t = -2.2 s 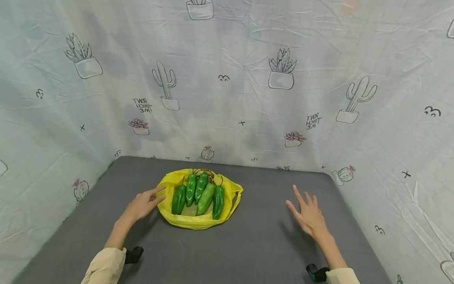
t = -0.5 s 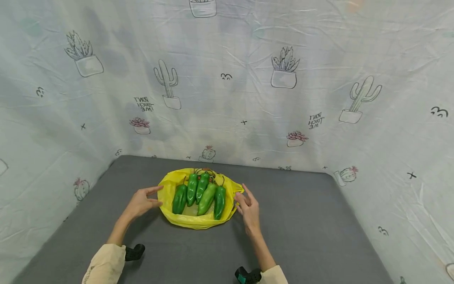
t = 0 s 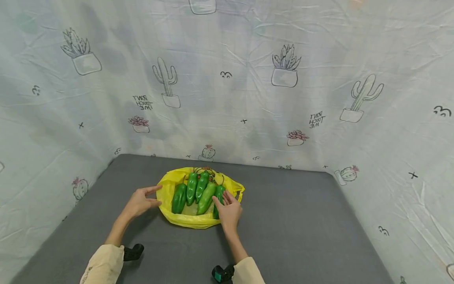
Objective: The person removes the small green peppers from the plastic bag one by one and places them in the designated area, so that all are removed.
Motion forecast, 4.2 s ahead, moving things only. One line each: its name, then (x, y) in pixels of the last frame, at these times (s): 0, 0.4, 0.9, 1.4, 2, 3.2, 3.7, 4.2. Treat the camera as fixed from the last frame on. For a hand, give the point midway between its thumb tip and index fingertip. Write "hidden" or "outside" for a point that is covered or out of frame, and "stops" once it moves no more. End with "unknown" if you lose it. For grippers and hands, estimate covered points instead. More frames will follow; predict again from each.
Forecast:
dark green pepper: (219, 198) (219, 200) (217, 199) (219, 197) (235, 189) (270, 176) (261, 171) (257, 175)
right hand: (218, 193) (217, 198) (214, 201) (215, 203) (232, 195) (267, 182) (260, 177) (255, 180)

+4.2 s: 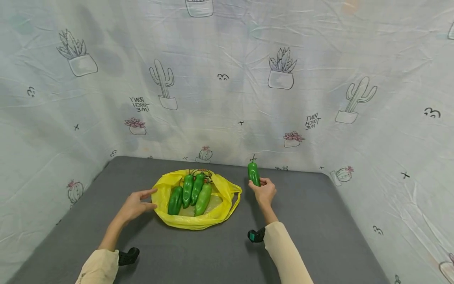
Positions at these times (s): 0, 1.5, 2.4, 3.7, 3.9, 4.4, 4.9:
dark green pepper: (254, 176) (251, 182) (251, 183) (253, 183) stops
right hand: (252, 181) (250, 189) (250, 189) (256, 181) (255, 178) (245, 178) (238, 181)

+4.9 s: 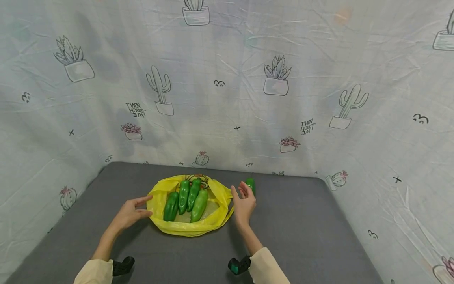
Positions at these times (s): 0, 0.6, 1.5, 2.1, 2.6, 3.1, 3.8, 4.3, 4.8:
right hand: (234, 186) (222, 194) (206, 208) (202, 210) (198, 209) (195, 209) (195, 208) (200, 205) (201, 204)

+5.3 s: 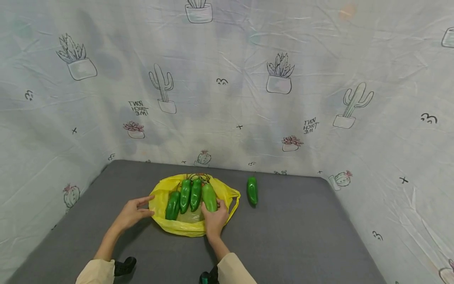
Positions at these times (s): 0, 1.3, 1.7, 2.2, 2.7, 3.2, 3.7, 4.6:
light green pepper: (209, 199) (215, 198) (222, 199) (229, 201) (235, 203) (243, 204) (252, 201) (274, 197)
right hand: (205, 202) (210, 203) (217, 205) (225, 207) (231, 209) (239, 211) (249, 207) (271, 202)

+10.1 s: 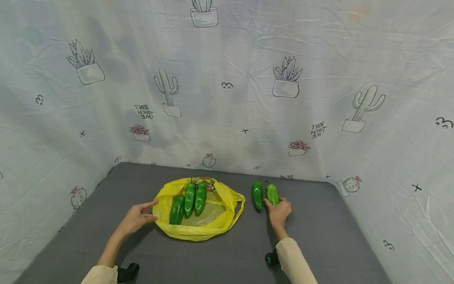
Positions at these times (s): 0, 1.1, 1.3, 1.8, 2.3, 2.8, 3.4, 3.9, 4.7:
right hand: (271, 201) (272, 196) (267, 196) (258, 200) (239, 206) (223, 205) (215, 198) (204, 203) (200, 206)

